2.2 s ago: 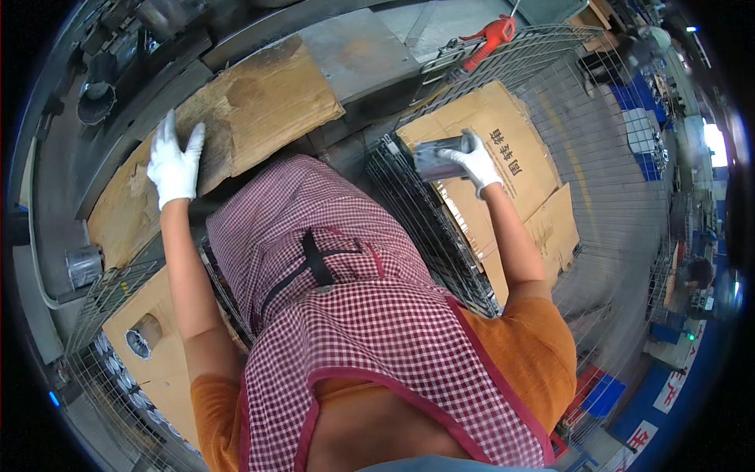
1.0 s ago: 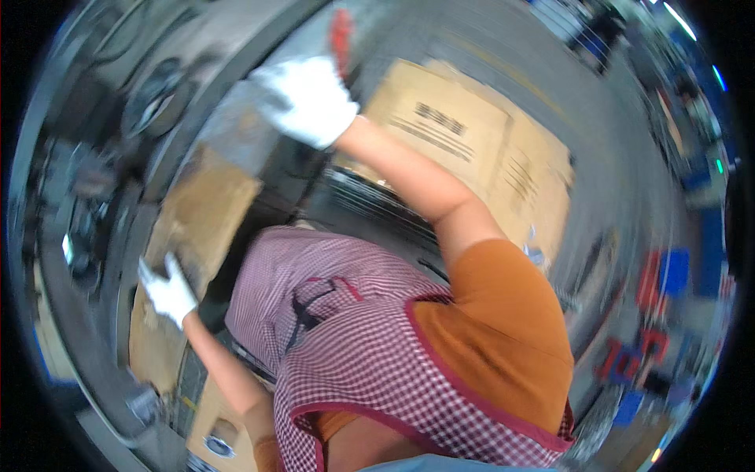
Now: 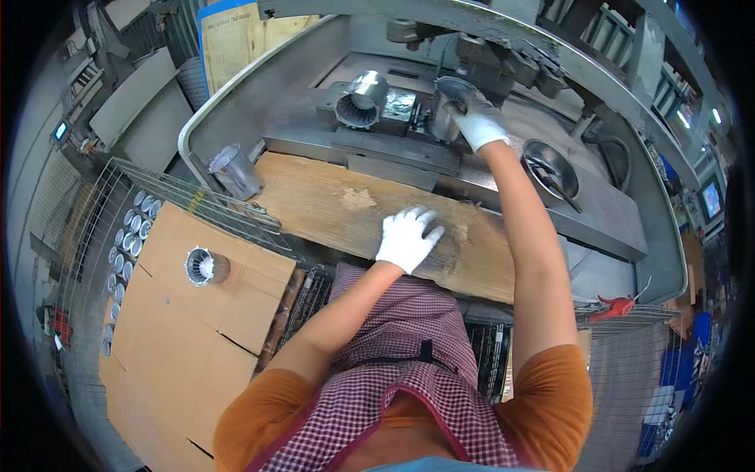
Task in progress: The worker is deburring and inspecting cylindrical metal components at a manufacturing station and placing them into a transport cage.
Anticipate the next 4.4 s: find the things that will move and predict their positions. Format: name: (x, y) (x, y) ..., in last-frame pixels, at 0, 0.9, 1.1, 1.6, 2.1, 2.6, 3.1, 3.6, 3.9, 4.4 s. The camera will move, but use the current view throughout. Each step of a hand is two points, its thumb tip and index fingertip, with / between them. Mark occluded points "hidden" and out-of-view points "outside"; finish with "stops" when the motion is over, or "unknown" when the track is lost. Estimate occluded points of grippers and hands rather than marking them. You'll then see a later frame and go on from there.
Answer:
cylindrical finned metal housing: (452, 109) (427, 217) (427, 217) (427, 217) (427, 217) (427, 217) (427, 217) (427, 217) (473, 224) (471, 231)
cylindrical finned metal housing: (361, 100) (421, 113) (452, 118) stops
cylindrical finned metal housing: (236, 172) (236, 172) (236, 172) (236, 172) (246, 177) (349, 97) (357, 104) stops
red air blow gun: (616, 308) (616, 308) (616, 308) (616, 308) (616, 308) (616, 308) (616, 308) (619, 302) (571, 294) (498, 286)
left hand: (438, 228)/(428, 213) (424, 129)/(411, 120) (454, 136)/(448, 126) (333, 109)/(326, 104) (250, 146)/(238, 151) (330, 84)/(335, 92) (380, 110)/(363, 113) (400, 192)/(374, 158) (475, 241)/(481, 207) (472, 256)/(483, 233)
right hand: (450, 106)/(462, 100) (442, 174)/(464, 158) (438, 153)/(462, 149) (435, 140)/(453, 141) (459, 146)/(474, 149) (536, 257)/(541, 257) (564, 296)/(567, 296) (613, 291)/(622, 300) (555, 297)/(561, 288) (482, 293)/(489, 284)

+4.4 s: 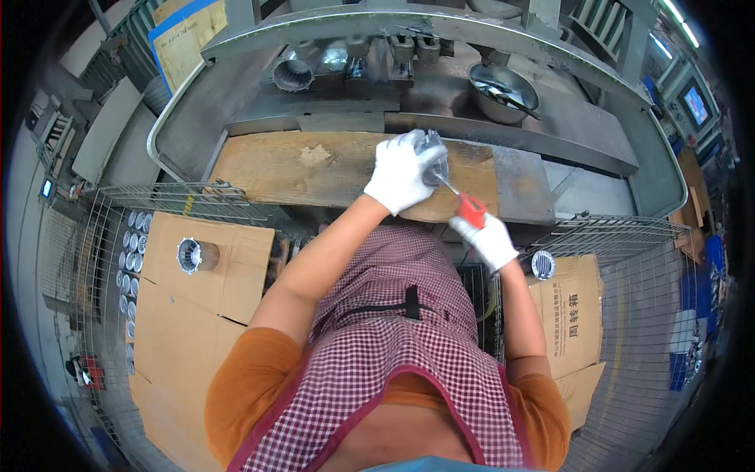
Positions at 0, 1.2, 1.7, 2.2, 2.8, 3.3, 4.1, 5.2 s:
cylindrical finned metal housing: (427, 158) (412, 155) (391, 146) (371, 156) (371, 156) (371, 156) (371, 156) (478, 251)
red air blow gun: (471, 211) (467, 192) (572, 181) (614, 214) (609, 218) stops
dark-handled brush: (514, 103) (514, 103) (514, 103) (514, 103) (515, 93) (519, 89) (490, 31) hidden
left hand: (435, 184)/(440, 158) (424, 180)/(415, 152) (409, 167)/(384, 140) (322, 142)/(308, 131) (321, 148)/(315, 143) (321, 149)/(318, 147) (321, 150)/(313, 141) (449, 280)/(453, 248)
right hand: (455, 220)/(465, 212) (457, 208)/(479, 205) (554, 182)/(562, 179) (600, 193)/(629, 204) (527, 102)/(533, 106) (528, 98)/(531, 94) (505, 44)/(512, 44) (542, 242)/(481, 209)

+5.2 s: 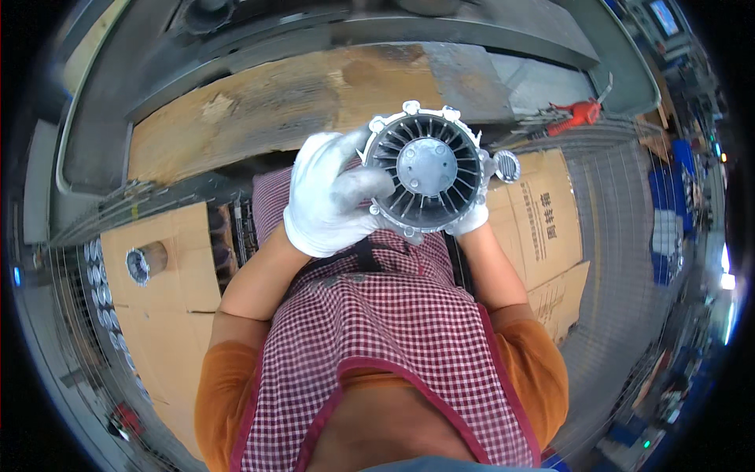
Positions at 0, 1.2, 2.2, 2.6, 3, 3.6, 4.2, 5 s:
cylindrical finned metal housing: (425, 170) (520, 155) stops
cylindrical finned metal housing: (146, 262) (146, 262) (142, 269) (155, 258) (136, 117) (156, 117) stops
flattened cardboard sheet: (165, 316) (165, 316) (165, 316) (165, 316) (165, 316) (185, 360) (175, 407) (191, 471)
left hand: (394, 218)/(389, 180) (291, 98)/(274, 89) (137, 237)/(126, 248) (140, 249)/(129, 235) (139, 116)/(136, 103) (220, 217)/(205, 216) (140, 430)/(150, 440) (310, 447)/(316, 440)
right hand: (505, 150)/(417, 118) (526, 154)/(537, 152) (534, 57)/(539, 61) (534, 63)/(543, 70) (534, 56)/(543, 63) (538, 53)/(548, 59) (523, 46)/(527, 50) (522, 53)/(530, 56)

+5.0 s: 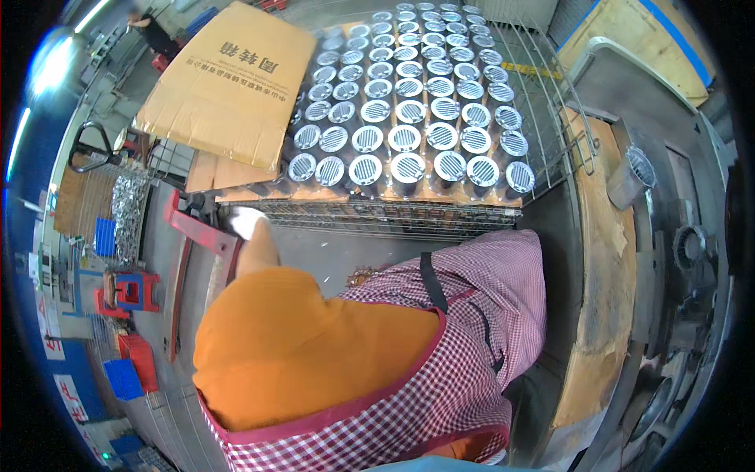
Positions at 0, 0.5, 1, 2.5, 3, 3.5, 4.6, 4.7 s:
left hand: (249, 212)/(255, 219) (565, 238)/(563, 230) (609, 131)/(604, 125) (610, 101)/(597, 101) (615, 107)/(603, 108) (618, 120)/(603, 121) stops

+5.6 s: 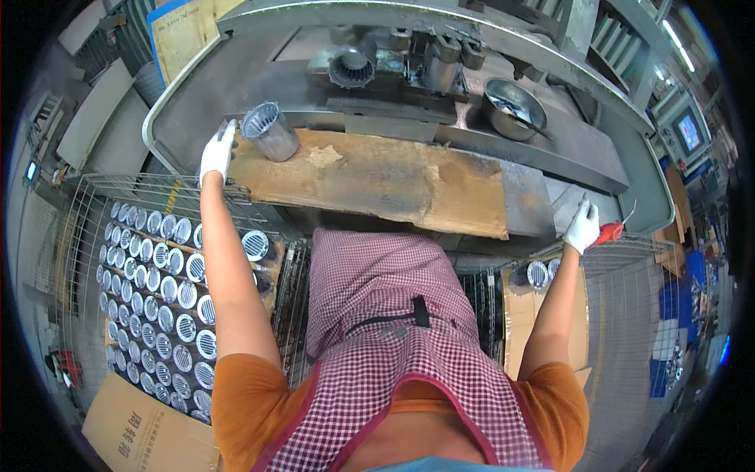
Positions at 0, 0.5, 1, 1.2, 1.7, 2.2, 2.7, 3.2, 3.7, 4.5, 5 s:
cylindrical finned metal housing: (441, 68) (441, 68) (444, 69) (427, 112) (400, 166) (400, 166) (400, 166) (400, 166) (400, 166) (457, 176) (451, 181)
cylindrical finned metal housing: (353, 65) (353, 65) (353, 65) (353, 65) (317, 56) (407, 51) (404, 60) stops
cylindrical finned metal housing: (270, 131) (270, 131) (270, 131) (270, 131) (270, 131) (270, 131) (276, 135) (303, 65) (314, 66) stops
red air blow gun: (610, 232) (610, 232) (610, 232) (610, 232) (610, 232) (610, 232) (610, 232) (610, 232) (610, 232) (573, 227) (479, 227)
left hand: (234, 122)/(233, 131) (236, 123)/(227, 125) (236, 119)/(223, 118) (331, 88)/(315, 81) (336, 63)/(323, 70) (400, 68)/(395, 60) (293, 101)/(271, 119) (290, 54)/(292, 59) (336, 78)/(318, 65) (459, 196)/(465, 155) (451, 203)/(460, 170)
right hand: (584, 198)/(584, 203) (517, 152)/(523, 146) (439, 62)/(452, 62) (421, 107)/(437, 107) (410, 142)/(427, 123) (393, 86)/(413, 82) (399, 85)/(416, 87) (555, 177)/(560, 180) (569, 198)/(574, 205) (555, 229)/(560, 224) (464, 238)/(466, 247)

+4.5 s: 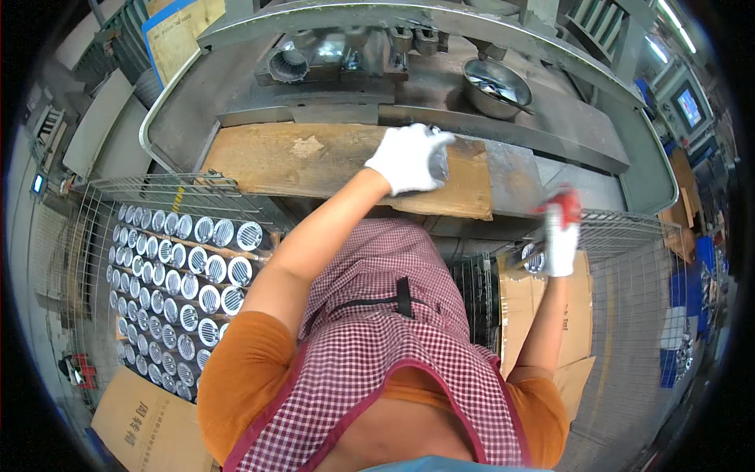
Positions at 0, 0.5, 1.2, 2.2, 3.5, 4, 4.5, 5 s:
cylindrical finned metal housing: (432, 157) (425, 162) (412, 156) (364, 142) (364, 142) (364, 142) (364, 142) (374, 149)
red air blow gun: (565, 206) (463, 209) (462, 200) (607, 191) (595, 214) stops
dark-handled brush: (506, 99) (506, 99) (506, 99) (506, 99) (503, 82) (393, 28) (504, 49) (513, 99)
left hand: (439, 178)/(443, 136) (432, 186)/(437, 151) (423, 183)/(416, 143) (352, 138)/(322, 112) (226, 137)/(223, 150) (227, 135)/(226, 149) (229, 137)/(224, 143) (377, 184)/(361, 169)
right hand: (545, 209)/(552, 204) (447, 220)/(452, 230) (441, 219)/(449, 207) (591, 185)/(602, 196) (510, 91)/(517, 93) (401, 37)/(414, 35) (512, 52)/(520, 56) (528, 127)/(553, 112)

